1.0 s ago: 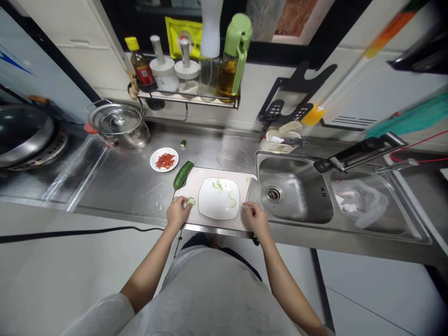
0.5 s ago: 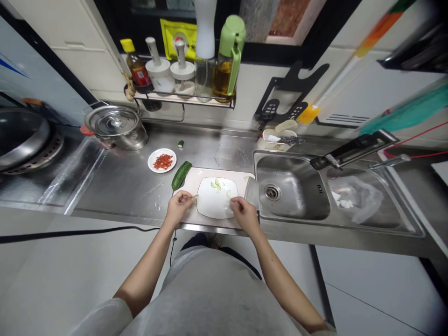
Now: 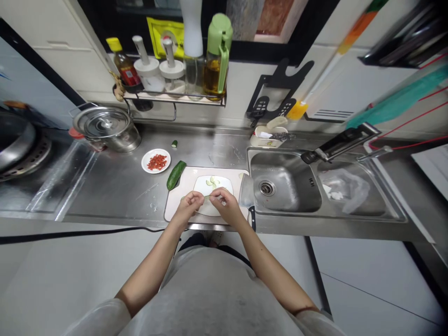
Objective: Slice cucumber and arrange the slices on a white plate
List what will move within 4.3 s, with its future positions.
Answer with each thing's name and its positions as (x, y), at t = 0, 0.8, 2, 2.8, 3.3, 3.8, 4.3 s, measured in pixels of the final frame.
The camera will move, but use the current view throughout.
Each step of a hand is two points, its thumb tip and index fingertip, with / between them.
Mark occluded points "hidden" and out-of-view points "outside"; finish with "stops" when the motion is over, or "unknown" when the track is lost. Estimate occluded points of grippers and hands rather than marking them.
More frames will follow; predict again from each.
thin cucumber slice: (206, 197) (215, 200) (226, 195) stops
left hand: (205, 196)/(203, 198) (214, 202)/(211, 193) (224, 196)/(223, 195) stops
right hand: (211, 197)/(211, 199) (218, 201)/(218, 203) (228, 194)/(230, 196) (230, 194)/(231, 193) (235, 194)/(237, 194) stops

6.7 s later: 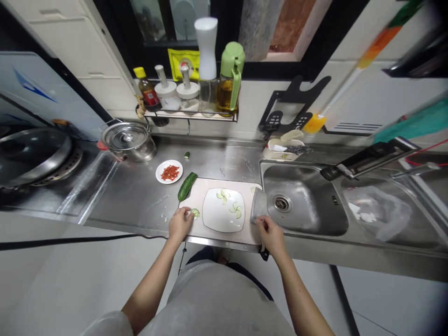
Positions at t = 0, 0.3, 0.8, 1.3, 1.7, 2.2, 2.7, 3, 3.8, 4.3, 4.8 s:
thin cucumber slice: (194, 213) (195, 212) (194, 212) (217, 222) (224, 220) (225, 220) (221, 226) stops
left hand: (191, 214)/(190, 211) (194, 214)/(193, 213) (192, 215)/(192, 214) (215, 221)/(210, 216) (220, 214)/(216, 214) (223, 219)/(220, 209) (218, 221)/(222, 213) (217, 219)/(221, 212) (217, 220)/(217, 219) (211, 219)/(210, 219) (201, 220)/(199, 223)
right hand: (258, 220)/(256, 222) (252, 218)/(250, 220) (246, 218)/(244, 219) (223, 219)/(219, 215) (227, 218)/(225, 220) (227, 219)/(226, 221) (224, 223)/(223, 226) (224, 224)/(224, 224) (222, 226)/(221, 227) (230, 226)/(229, 222) (242, 228)/(242, 235)

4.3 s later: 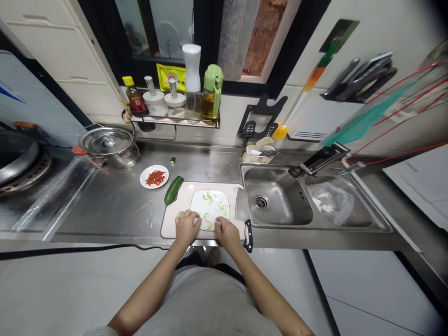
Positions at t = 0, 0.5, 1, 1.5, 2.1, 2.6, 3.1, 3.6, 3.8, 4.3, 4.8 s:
thin cucumber slice: hidden hidden hidden (182, 215) (183, 215) (184, 214) (204, 208) (205, 205) (207, 204) (204, 203) (203, 205)
left hand: (199, 218)/(198, 219) (190, 220)/(187, 224) (180, 217)/(176, 216) (182, 216)/(179, 216) (178, 214)/(180, 215) (181, 213)/(184, 211) (203, 207)/(202, 207) (203, 200)/(208, 209) (204, 201)/(207, 202) (205, 204)/(202, 198) (205, 208)/(201, 197)
right hand: (218, 223)/(216, 220) (228, 224)/(229, 230) (231, 221)/(232, 228) (228, 219)/(228, 224) (228, 216)/(226, 218) (222, 218)/(220, 220) (207, 211)/(205, 209) (209, 202)/(208, 204) (209, 204)/(208, 205) (206, 207)/(207, 210) (204, 208)/(206, 211)

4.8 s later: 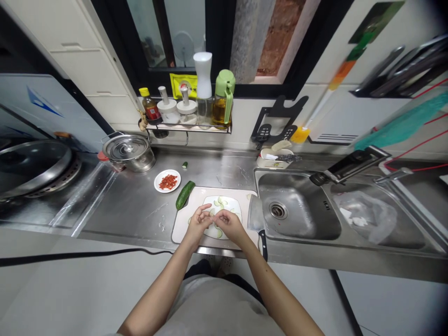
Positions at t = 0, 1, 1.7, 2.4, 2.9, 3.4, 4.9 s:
thin cucumber slice: (213, 214) (216, 218) (217, 224) (217, 225) (217, 229) (220, 230) (216, 228)
left hand: (215, 217)/(211, 205) (217, 218)/(215, 210) (213, 226)/(216, 222) (213, 227)/(215, 230) (213, 226)/(213, 226) (216, 226)/(213, 227) (186, 220)/(185, 219)
right hand: (213, 217)/(216, 221) (216, 221)/(217, 223) (220, 224)/(219, 226) (222, 224)/(221, 227) (227, 221)/(226, 223) (226, 229)/(228, 228) (271, 226)/(270, 226)

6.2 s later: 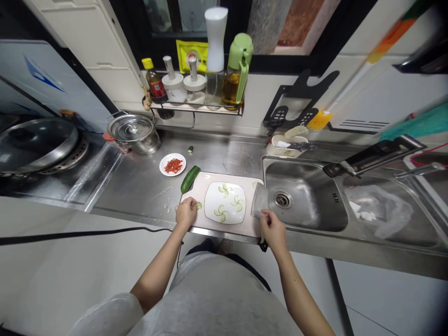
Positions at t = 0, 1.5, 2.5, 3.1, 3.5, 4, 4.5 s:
thin cucumber slice: (197, 205) (222, 213) (212, 198) stops
left hand: (196, 205)/(196, 205) (222, 210)/(220, 208) (213, 198)/(212, 188) (210, 197)/(213, 190) (211, 195)/(210, 191) (209, 197)/(212, 193) (209, 198)/(212, 195)
right hand: (262, 214)/(261, 213) (227, 215)/(225, 219) (216, 200)/(215, 202) stops

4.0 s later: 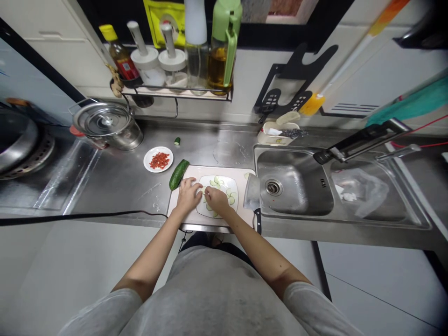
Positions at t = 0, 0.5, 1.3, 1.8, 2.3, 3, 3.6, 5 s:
thin cucumber slice: hidden hidden hidden hidden hidden (188, 201) (187, 201) (202, 200)
left hand: (200, 192)/(202, 188) (200, 193)/(203, 190) (201, 193)/(202, 190) (201, 193)/(202, 189) (200, 192)/(201, 188) (179, 204)/(178, 200) (185, 202)/(181, 199) (203, 205)/(200, 197)
right hand: (207, 192)/(206, 194) (206, 195)/(204, 194) (207, 196)/(205, 195) (206, 196)/(205, 195) (208, 193)/(207, 191) (260, 204)/(257, 203) (255, 203)/(252, 203) (227, 204)/(226, 201)

